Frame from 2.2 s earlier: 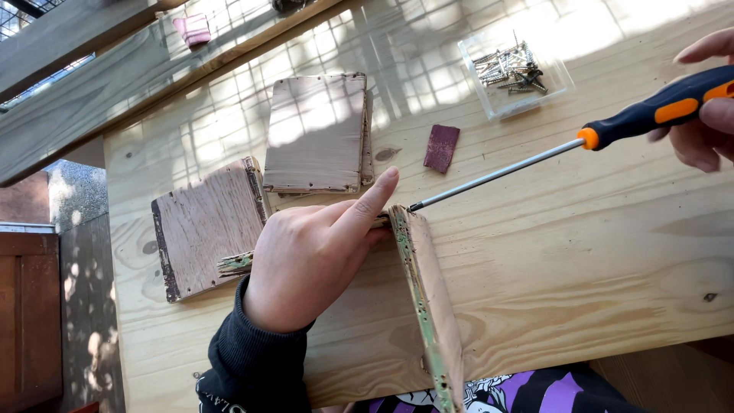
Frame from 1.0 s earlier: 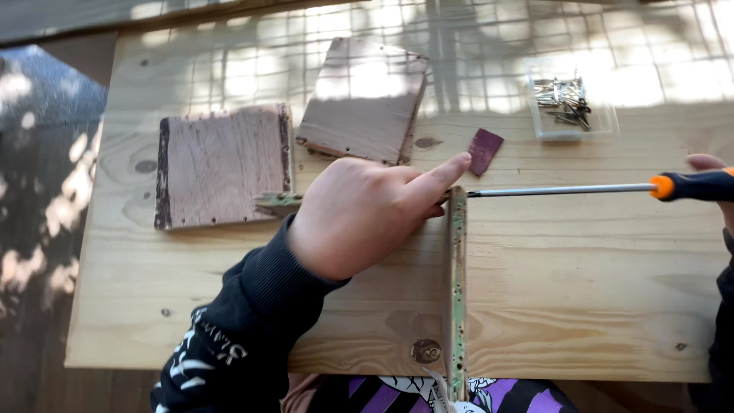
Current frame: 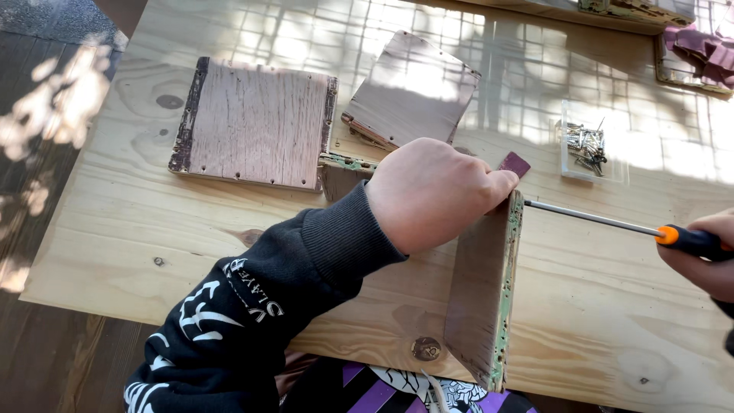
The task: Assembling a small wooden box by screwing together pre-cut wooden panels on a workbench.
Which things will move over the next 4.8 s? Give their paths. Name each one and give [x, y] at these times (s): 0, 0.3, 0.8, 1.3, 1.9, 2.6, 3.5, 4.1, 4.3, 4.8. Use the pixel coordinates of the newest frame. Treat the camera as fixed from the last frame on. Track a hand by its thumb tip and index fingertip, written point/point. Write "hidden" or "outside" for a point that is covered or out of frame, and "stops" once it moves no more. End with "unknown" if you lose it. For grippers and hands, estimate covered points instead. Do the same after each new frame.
black and orange screwdriver: [658, 238] [663, 234] [660, 236] [610, 248] [582, 269] [572, 190] stops
L-shaped joined wooden panels: [486, 259] [483, 260] [482, 259] [473, 263] [473, 267] [494, 250] [478, 237] [482, 235] [494, 233] [488, 230]
left hand: [460, 176]/[478, 188] [459, 178]/[479, 188] [462, 177]/[471, 193] [467, 180]/[471, 199] [465, 184]/[472, 200] [484, 197]/[502, 174] [458, 187]/[455, 178] [422, 180]/[427, 175] [403, 182]/[411, 176] [438, 190]/[450, 185]

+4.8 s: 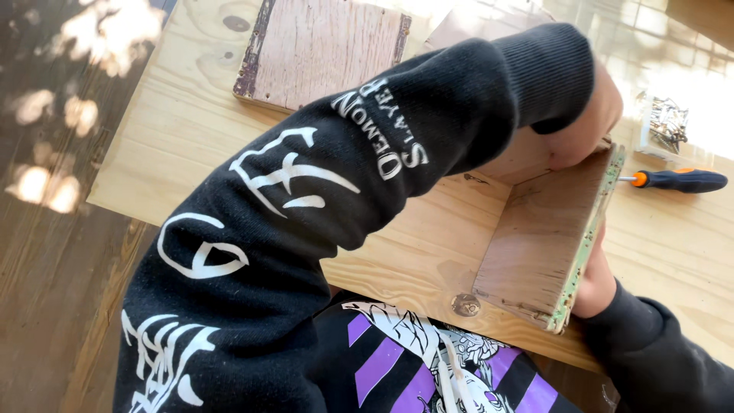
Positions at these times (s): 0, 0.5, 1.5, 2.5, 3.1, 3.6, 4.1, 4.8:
L-shaped joined wooden panels: [550, 212] [545, 209] [560, 221] [564, 221] [569, 208] [569, 208] [569, 208] [559, 215]
left hand: [507, 165]/[517, 161] [566, 172]/[587, 164] [561, 167]/[590, 158] [557, 163]/[597, 161] [662, 169]/[671, 110] [585, 147]/[632, 81] [571, 313]/[620, 250] [534, 185]/[565, 119]
right hand: [576, 252]/[561, 188] [549, 194]/[536, 171] [677, 136]/[670, 141] [577, 196]/[572, 189] [575, 192]/[575, 189] [565, 193]/[565, 178] [564, 191]/[555, 178] [555, 188]/[546, 173]

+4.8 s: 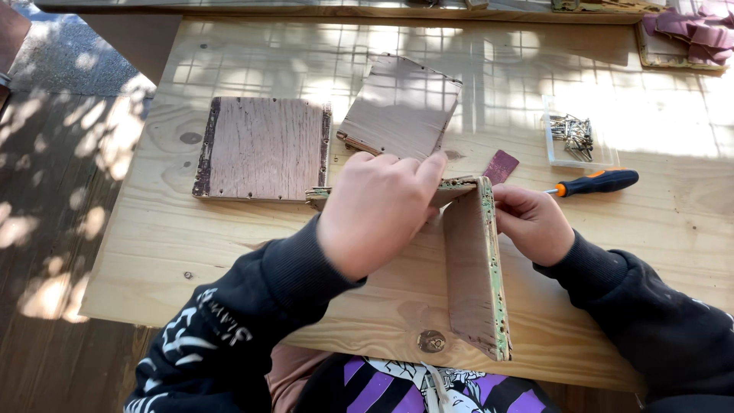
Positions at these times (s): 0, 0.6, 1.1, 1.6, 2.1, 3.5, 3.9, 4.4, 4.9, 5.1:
black and orange screwdriver: [563, 189] [563, 189] [563, 189] [563, 189] [563, 189] [563, 189] [563, 189] [563, 189] [565, 201] [618, 214]
L-shaped joined wooden panels: [470, 239] [468, 238] [470, 240] [472, 239] [474, 243] [485, 248] [484, 250] [475, 250] [480, 252] [482, 243]
left hand: [440, 218]/[441, 161] [412, 184]/[424, 190] [419, 180]/[427, 188] [414, 182]/[426, 188] [469, 196]/[462, 183] [495, 221]/[481, 178] [500, 220]/[484, 177] [497, 220]/[476, 182] stops
right hand: [484, 210]/[472, 199] [490, 204]/[479, 197] [504, 199]/[498, 212] [508, 200]/[501, 211] [485, 205]/[484, 192] [482, 206]/[482, 203] [482, 207]/[481, 206] [545, 196]/[556, 162] [601, 211]/[610, 191] [647, 224]/[648, 201]

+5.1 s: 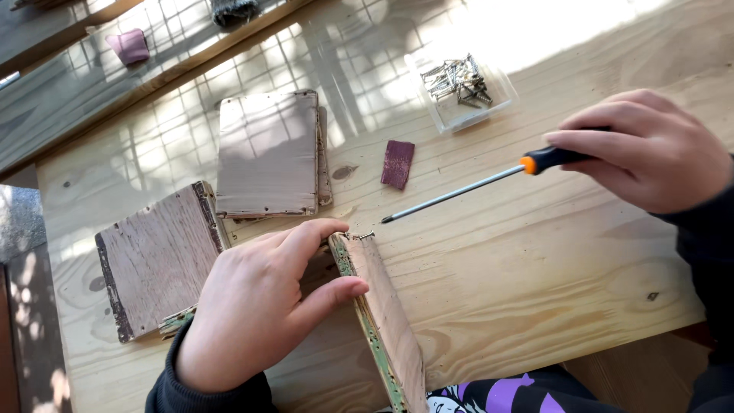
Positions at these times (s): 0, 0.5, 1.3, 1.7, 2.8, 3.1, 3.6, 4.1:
black and orange screwdriver: [531, 164] [531, 180] [528, 184] [532, 181] [533, 180] [532, 182] [542, 186] [553, 169]
L-shaped joined wooden panels: [374, 298] [383, 302] [387, 304] [384, 303] [385, 302] [384, 304] [387, 307] [377, 311]
left hand: [364, 283]/[340, 229] [368, 285]/[351, 238] stops
right hand: [566, 162]/[553, 138] [568, 174]/[553, 155] [568, 177]/[552, 161] [569, 172]/[555, 155] [575, 173]/[560, 159] [574, 175]/[559, 160] [602, 162]/[582, 169] [614, 143]/[591, 145]

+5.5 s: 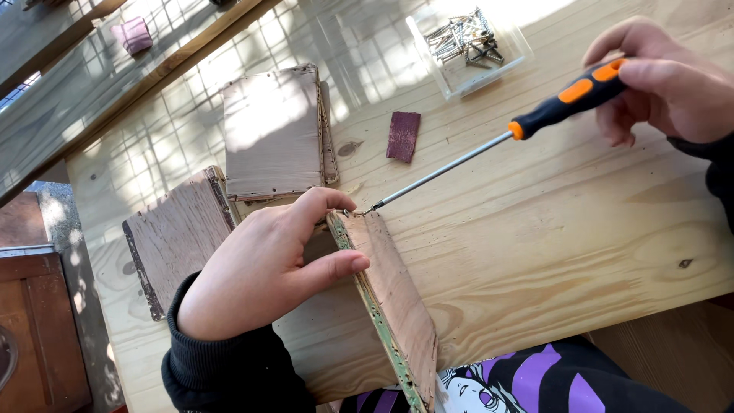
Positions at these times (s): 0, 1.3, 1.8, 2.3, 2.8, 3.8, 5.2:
right hand: [612, 63]/[602, 80] [626, 49]/[604, 65] [608, 70]/[603, 77] [616, 70]/[603, 60] [620, 78]/[590, 61] [618, 70]/[605, 71] [538, 117]/[585, 91]

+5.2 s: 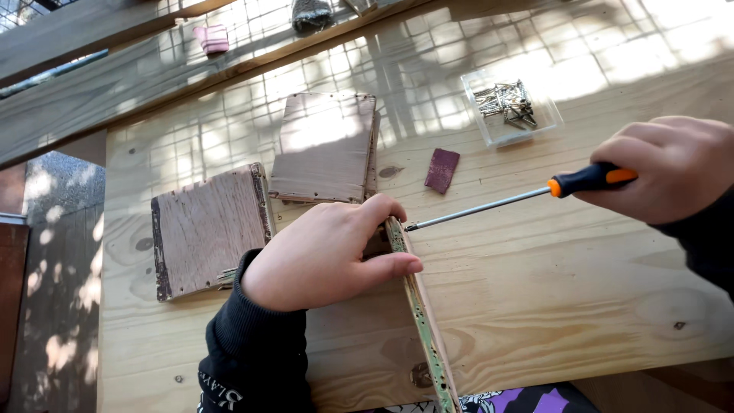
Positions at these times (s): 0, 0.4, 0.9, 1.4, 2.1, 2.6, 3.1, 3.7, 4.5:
black and orange screwdriver: [556, 187] [545, 194] [548, 204] [562, 218] [542, 159] stops
L-shaped joined wooden panels: [415, 293] [410, 291] [405, 297] [387, 275] [387, 275] [387, 275] [387, 275] [387, 275] [395, 261]
left hand: [419, 266]/[395, 227] [415, 270]/[389, 230] [413, 274]/[380, 235] [367, 264]/[379, 178] unknown
right hand: [564, 179]/[604, 165] [549, 195]/[572, 174] [563, 224]/[568, 218] [576, 236]/[590, 206] [582, 365]/[565, 353] [519, 152]/[522, 123] [503, 123]/[503, 124] [443, 224]/[442, 214] [425, 237]/[425, 235]

